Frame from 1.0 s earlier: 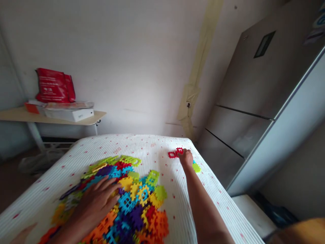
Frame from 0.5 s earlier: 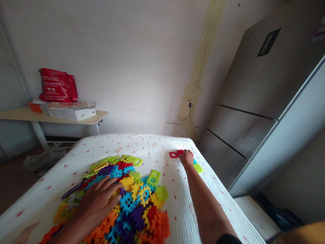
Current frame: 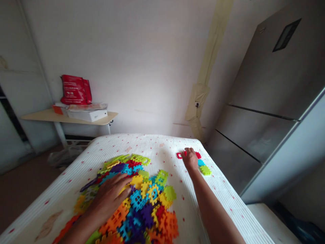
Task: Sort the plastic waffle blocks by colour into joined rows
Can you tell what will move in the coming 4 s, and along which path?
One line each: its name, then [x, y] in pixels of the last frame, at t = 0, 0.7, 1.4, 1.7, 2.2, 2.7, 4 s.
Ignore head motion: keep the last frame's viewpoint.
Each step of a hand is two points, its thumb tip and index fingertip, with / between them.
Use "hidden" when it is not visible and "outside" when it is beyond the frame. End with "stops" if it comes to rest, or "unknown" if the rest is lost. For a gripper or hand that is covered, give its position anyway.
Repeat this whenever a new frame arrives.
solid red waffle block: [131, 163] [136, 163] [140, 163] [141, 163] [142, 164] [143, 159] [169, 155]
left hand: [128, 188]/[133, 180] [134, 163]/[132, 159] [142, 166]/[141, 160] [142, 165]/[141, 160] [144, 165]/[143, 159] [148, 162]/[148, 160] unknown
right hand: [183, 153]/[184, 151] [171, 165]/[170, 167] [171, 165]/[170, 167] [171, 165]/[170, 167] [171, 165]/[170, 167] [171, 165]/[170, 167] [169, 159]/[170, 154]

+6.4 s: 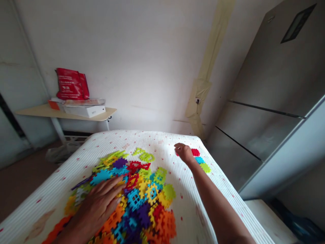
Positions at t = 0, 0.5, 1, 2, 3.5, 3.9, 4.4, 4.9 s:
red triangular waffle block: [146, 166] [146, 166] [165, 152] [169, 153] stops
red open-frame waffle block: [134, 166] [134, 166] [134, 166] [134, 166] [134, 166] [170, 167] [179, 155] [179, 153]
right hand: [177, 149]/[174, 147] [152, 168]/[144, 165] [169, 152]/[165, 149] [172, 153]/[168, 154] [175, 161]/[174, 158] [168, 171]/[174, 167] [179, 159]/[181, 158] [180, 156]/[181, 156]

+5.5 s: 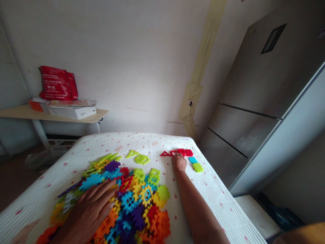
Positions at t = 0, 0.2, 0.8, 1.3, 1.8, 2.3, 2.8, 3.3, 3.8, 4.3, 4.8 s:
red open-frame waffle block: [126, 184] [126, 184] [126, 184] [119, 186] [115, 198] [112, 190] [172, 166] [172, 166] [174, 155] stops
left hand: [111, 204]/[119, 190] [111, 204]/[119, 191] [111, 202]/[118, 191] [106, 200]/[114, 186] [106, 200]/[112, 193] [106, 195]/[104, 198] [109, 195]/[109, 198] stops
right hand: [174, 156]/[175, 157] [174, 156]/[175, 156] [149, 171]/[145, 168] [127, 183]/[120, 183] [121, 189]/[114, 190] [111, 201]/[110, 179] [173, 169]/[169, 163] [172, 170]/[176, 166] [175, 158]/[178, 157] [174, 156]/[177, 156] [174, 156]/[176, 154]

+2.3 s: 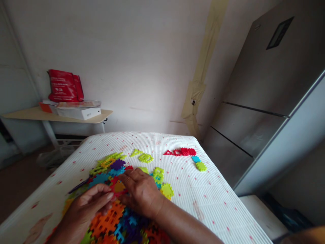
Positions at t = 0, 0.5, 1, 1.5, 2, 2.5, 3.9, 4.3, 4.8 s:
red open-frame waffle block: [119, 187] [175, 165] [175, 164] [178, 154] [177, 152] stops
red window waffle block: hidden hidden hidden hidden hidden hidden [128, 174] [130, 171] [139, 168]
red open-frame waffle block: hidden hidden hidden hidden hidden hidden [129, 169] [131, 167] [145, 161]
right hand: [118, 197]/[117, 177] [177, 168]/[172, 162] [175, 168]/[180, 164] [178, 157]/[181, 156] [177, 155]/[181, 155] [177, 154]/[179, 153] [129, 170]/[127, 164] [130, 170]/[133, 164] [140, 169]/[143, 165]

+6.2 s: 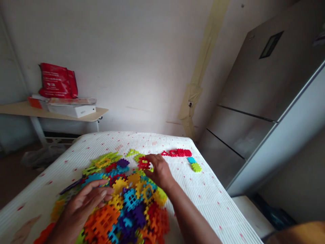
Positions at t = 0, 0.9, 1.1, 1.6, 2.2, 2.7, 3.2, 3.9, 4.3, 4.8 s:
red window waffle block: [144, 163] [175, 168] [178, 164] [181, 150] stops
red open-frame waffle block: [145, 161] [145, 161] [145, 161] [145, 161] [145, 161] [145, 161] [148, 161] [165, 166] [168, 158] [173, 153]
left hand: [104, 189]/[105, 183] [107, 191]/[108, 190] [105, 191]/[107, 190] [105, 191]/[108, 191] [106, 191]/[109, 192] [107, 192]/[109, 193] stops
right hand: [146, 171]/[144, 159] [174, 171]/[179, 167] [178, 167]/[181, 165] [181, 152]/[184, 151] [180, 153]/[183, 152] [146, 165]/[148, 156] [153, 162]/[151, 160] [169, 169]/[169, 166] [169, 163]/[171, 160] [174, 155]/[175, 154]

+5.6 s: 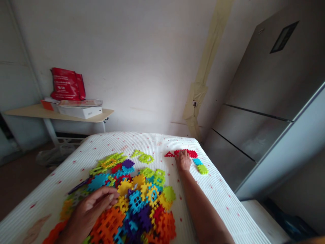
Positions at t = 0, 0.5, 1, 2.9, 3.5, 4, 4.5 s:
solid purple waffle block: [128, 163] [128, 163] [129, 162] [209, 181] stops
left hand: [115, 194]/[117, 195] [116, 193]/[118, 194] [116, 195]/[118, 194] [118, 197]/[118, 194] [104, 194]/[108, 189] [69, 186]/[69, 185] [74, 187]/[75, 185]
right hand: [178, 155]/[179, 155] [146, 160]/[147, 157] [132, 164]/[133, 163] [210, 187]/[211, 182] [187, 188]/[184, 186] [164, 175]/[160, 173] [140, 173]/[140, 174]

